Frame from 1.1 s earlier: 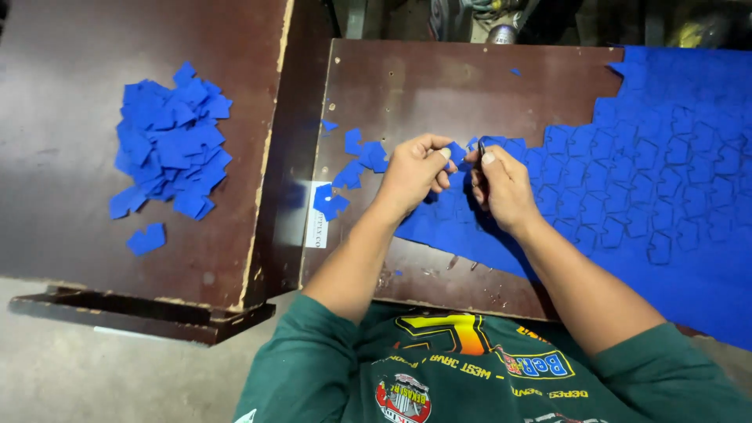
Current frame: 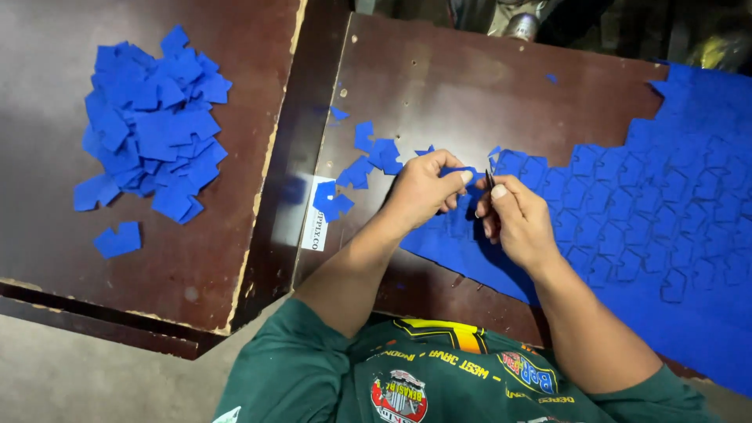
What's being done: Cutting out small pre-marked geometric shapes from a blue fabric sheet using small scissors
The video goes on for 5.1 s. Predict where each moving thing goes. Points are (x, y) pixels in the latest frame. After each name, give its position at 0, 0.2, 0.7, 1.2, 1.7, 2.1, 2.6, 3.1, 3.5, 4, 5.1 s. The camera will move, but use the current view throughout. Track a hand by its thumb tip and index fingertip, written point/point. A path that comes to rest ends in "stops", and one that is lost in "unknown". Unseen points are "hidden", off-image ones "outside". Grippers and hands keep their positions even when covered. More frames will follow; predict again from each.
left hand: (465, 177)/(466, 174) (463, 175)/(470, 170) (464, 177)/(472, 169) (469, 180)/(470, 169) (470, 181)/(472, 169) (469, 180)/(472, 166) (471, 185)/(473, 171) (470, 180)/(472, 168) (472, 183)/(473, 172) (474, 187)/(475, 171) (471, 191)/(473, 192)
right hand: (497, 190)/(477, 187) (488, 193)/(469, 196) (488, 189)/(470, 195) (485, 190)/(468, 198) stops

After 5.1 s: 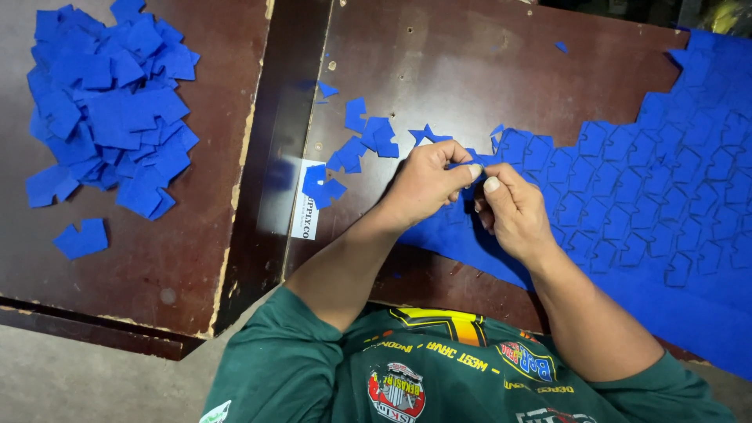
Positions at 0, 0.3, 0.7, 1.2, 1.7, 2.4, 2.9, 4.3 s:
small thread-snip scissors: (484, 180) (483, 180) (482, 180) (485, 178) (482, 181) (483, 180) (482, 179) (500, 186)
small blue fabric cutout: (469, 166) (467, 167) (466, 167) (470, 168) (468, 169) (467, 169) (467, 168) (452, 154)
left hand: (471, 175)/(474, 176) (472, 175)/(472, 177) (472, 174)/(471, 178) (469, 173)/(471, 174) (470, 173)/(470, 177) (471, 174)/(471, 178) (468, 176)/(470, 177) (445, 150)/(459, 138)
right hand: (490, 178)/(472, 186) (490, 177)/(470, 184) (488, 177)/(470, 187) (491, 177)/(471, 186) (488, 178)/(469, 188) (488, 178)/(473, 192) (487, 177)/(473, 189) (507, 171)/(485, 169)

